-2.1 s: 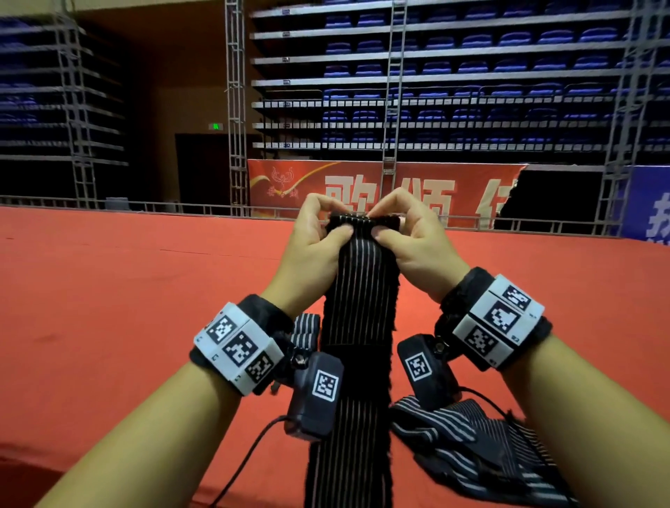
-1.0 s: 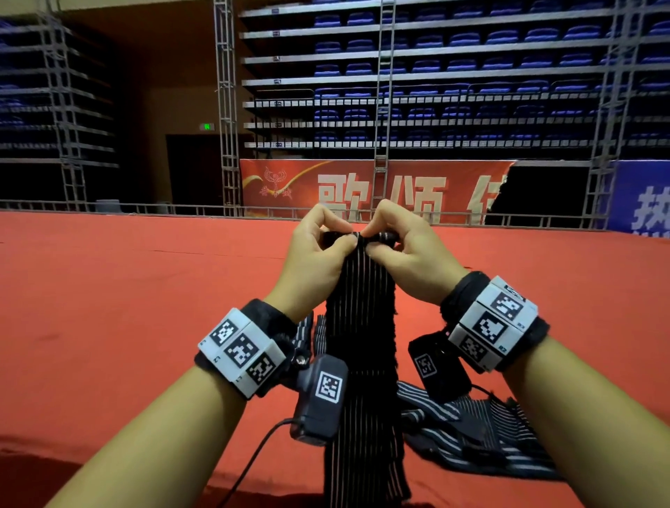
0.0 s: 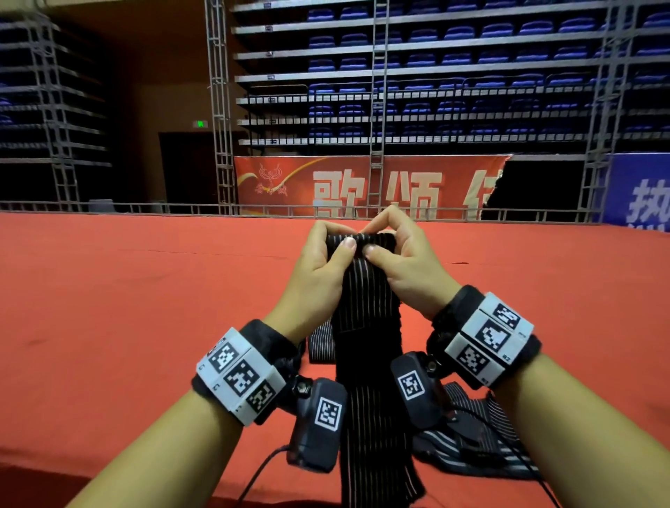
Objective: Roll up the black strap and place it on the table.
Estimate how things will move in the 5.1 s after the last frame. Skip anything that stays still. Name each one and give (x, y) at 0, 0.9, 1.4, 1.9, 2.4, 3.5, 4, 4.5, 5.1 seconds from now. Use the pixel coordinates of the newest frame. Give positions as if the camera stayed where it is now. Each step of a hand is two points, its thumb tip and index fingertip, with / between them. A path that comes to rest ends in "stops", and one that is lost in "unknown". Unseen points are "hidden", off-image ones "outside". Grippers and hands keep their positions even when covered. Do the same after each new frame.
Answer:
black strap with thin white stripes: (370, 340) (355, 340) (359, 333) (353, 341) (349, 332) (353, 327) (357, 323) (357, 328) (360, 335)
left hand: (353, 236)/(355, 236) (338, 241)/(344, 244) (340, 253)/(348, 254) (339, 258)/(340, 256) (345, 266)/(348, 260) (342, 254)/(345, 262) (338, 259)/(338, 259) (342, 268)/(345, 261) (345, 280)/(348, 282)
right hand: (364, 249)/(366, 240) (358, 258)/(357, 249) (358, 261)/(358, 254) (357, 246)/(351, 261) (358, 256)/(357, 267) (356, 263)/(352, 263) (360, 257)/(349, 264) (365, 269)/(357, 272) (362, 293)/(363, 281)

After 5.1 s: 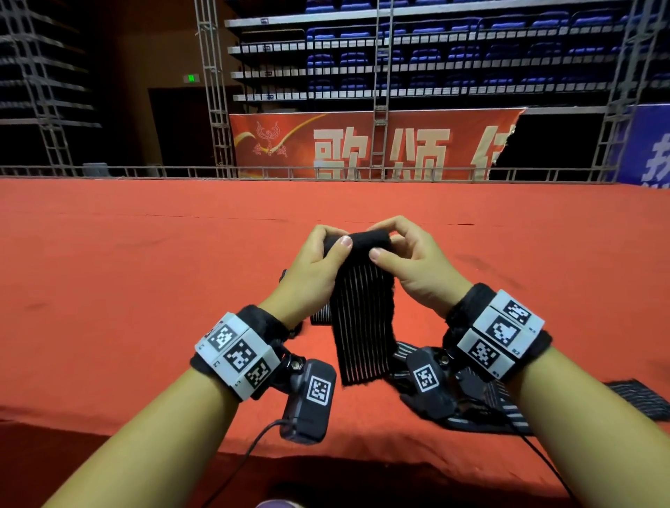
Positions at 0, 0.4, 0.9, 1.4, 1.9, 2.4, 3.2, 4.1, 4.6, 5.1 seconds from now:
black strap with thin white stripes: (362, 295) (362, 292) (352, 290) (363, 291) (358, 285) (359, 289) (337, 288) (334, 300) (324, 329) (325, 318)
left hand: (347, 236)/(350, 239) (344, 229)/(344, 234) (359, 247)/(353, 235) (351, 237)/(348, 238) (348, 226)/(351, 235) (346, 239)/(348, 245) (332, 266)/(329, 256) (321, 296)/(320, 281) (319, 330)/(310, 329) (326, 324)/(319, 318)
right hand: (366, 250)/(366, 237) (370, 239)/(361, 236) (373, 236)/(363, 246) (366, 244)/(363, 244) (368, 230)/(365, 232) (363, 246)/(362, 243) (352, 259)/(350, 265) (345, 290)/(349, 289) (331, 325)/(341, 323) (334, 320)/(340, 307)

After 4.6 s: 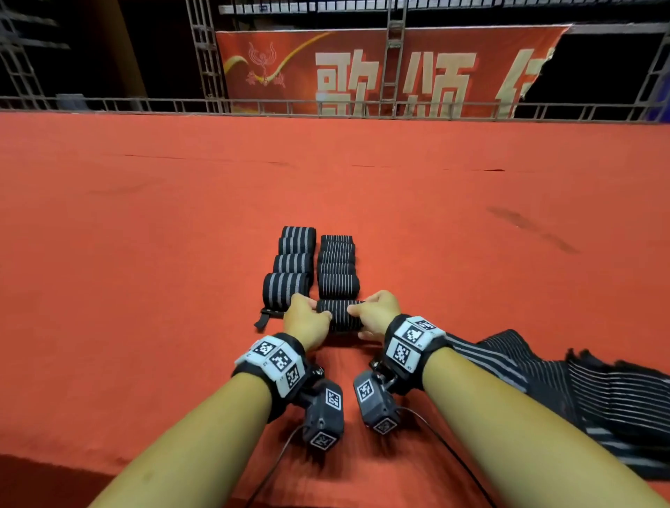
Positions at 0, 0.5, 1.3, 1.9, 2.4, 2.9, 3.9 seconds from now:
black strap with thin white stripes: (339, 315) (337, 295) stops
black strap with wide gray stripes: (490, 363) (490, 363) (587, 429) outside hidden hidden (525, 420)
left hand: (332, 313)/(319, 310) (339, 302)/(329, 293) (461, 373)/(424, 343) (465, 238)/(469, 231) (530, 221)/(509, 224) (508, 244)/(498, 241) (351, 134)/(351, 165)
right hand: (347, 308)/(361, 307) (349, 296)/(356, 279) (499, 386)/(507, 356) (542, 320)/(535, 314) (548, 235)/(566, 210) (528, 246)/(548, 236) (467, 345)/(469, 309)

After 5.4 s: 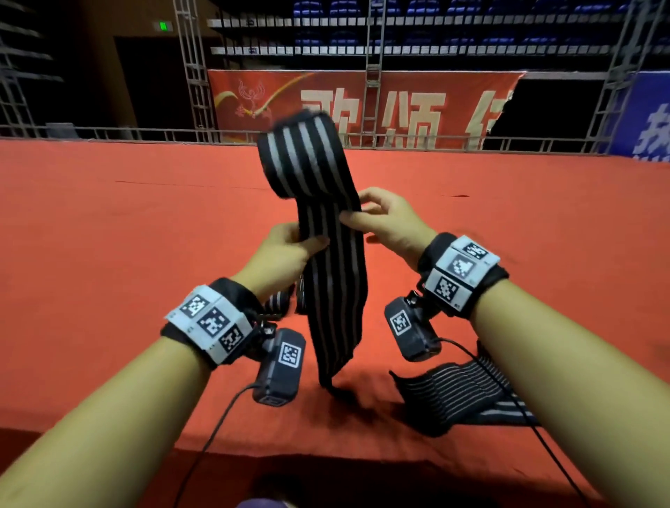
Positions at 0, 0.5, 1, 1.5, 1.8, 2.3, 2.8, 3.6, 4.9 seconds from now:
black strap with wide gray stripes: (333, 257) (335, 305) (353, 347) (365, 351) (373, 398) (381, 400) (387, 377) (366, 380) (328, 297)
black strap with wide gray stripes: (508, 414) (508, 414) (508, 414) (508, 414) (508, 414) (508, 414) (508, 414) (458, 393) (388, 269)
black strap with thin white stripes: (461, 388) (461, 388) (461, 388) (461, 388) (461, 388) (479, 399) (483, 315) (521, 340) (521, 340)
left hand: (324, 238)/(334, 232) (336, 255)/(334, 278) (329, 234)/(331, 216) (368, 205)/(345, 226) (382, 262)/(357, 278) (399, 279)/(391, 291) (405, 258)/(388, 269) (360, 261)/(345, 275) (338, 187)/(331, 199)
right hand: (339, 217)/(344, 210) (341, 226)/(335, 213) (357, 276)/(370, 262) (371, 223)/(377, 235) (430, 325)/(416, 318) (420, 385)/(420, 381) (447, 283)/(448, 279) (413, 383)/(424, 370) (382, 203)/(369, 192)

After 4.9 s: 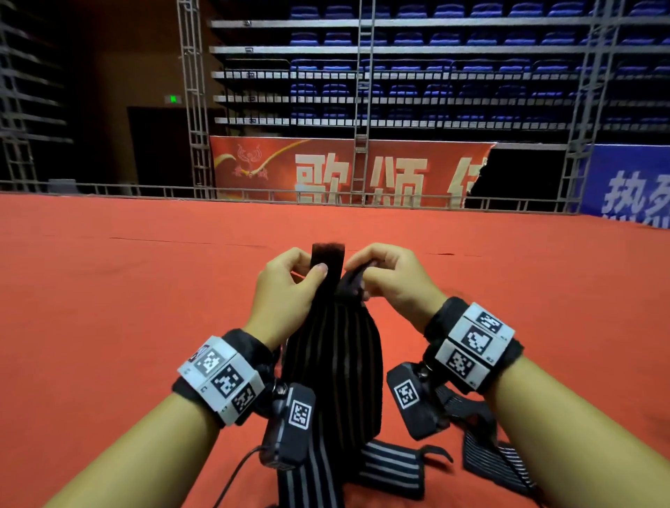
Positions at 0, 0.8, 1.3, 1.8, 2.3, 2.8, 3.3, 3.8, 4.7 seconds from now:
black strap with wide gray stripes: (310, 377) (306, 384) (315, 380) (323, 377) (322, 378) (325, 378) (326, 372) (328, 370) (328, 365)
black strap with wide gray stripes: (356, 382) (356, 384) (367, 386) (356, 379) (352, 380) (356, 364) (358, 353) (359, 356) (364, 364)
left hand: (321, 264)/(314, 277) (331, 270)/(331, 276) (319, 265)/(307, 275) (332, 262)/(334, 268) (328, 260)/(341, 258) (331, 258)/(343, 261) (328, 244)/(334, 263) (324, 246)/(335, 261) (326, 223)/(334, 242)
right hand: (363, 282)/(349, 272) (348, 263)/(351, 268) (363, 244)/(366, 249) (343, 249)/(341, 257) (336, 251)/(340, 259) (339, 242)/(350, 247) (338, 235)/(350, 245) (336, 238)/(344, 248) (349, 234)/(366, 251)

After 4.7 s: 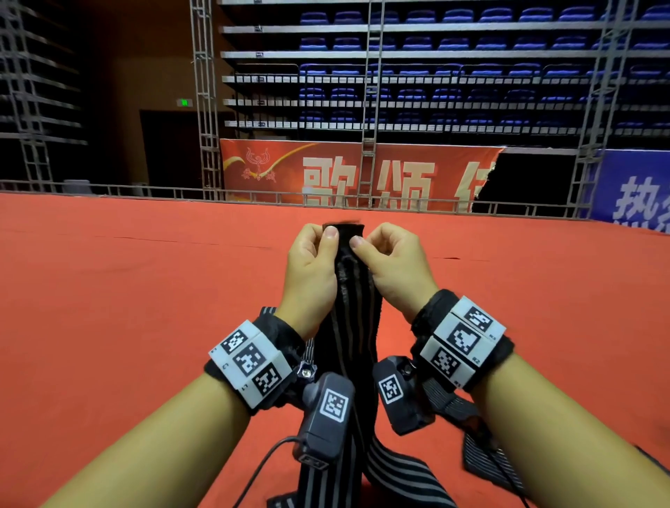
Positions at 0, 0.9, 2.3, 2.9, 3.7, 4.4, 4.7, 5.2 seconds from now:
black strap with wide gray stripes: (331, 361) (333, 349) (334, 300) (335, 326) (335, 362) (337, 379) (335, 383) (334, 391)
black strap with wide gray stripes: (361, 356) (365, 354) (348, 300) (347, 325) (343, 362) (345, 378) (343, 383) (341, 390)
left hand: (331, 227)/(338, 244) (332, 207)/(343, 205) (311, 128)/(332, 121) (344, 162)/(358, 155) (334, 206)/(340, 210) (342, 241)/(343, 246) (341, 255)/(340, 255) (346, 270)/(346, 275)
right hand: (353, 237)/(368, 254) (347, 278)/(341, 273) (350, 255)/(332, 260) (345, 175)/(335, 194) (350, 214)/(349, 204) (352, 250)/(353, 247) (355, 258)/(353, 259) (361, 274)/(355, 274)

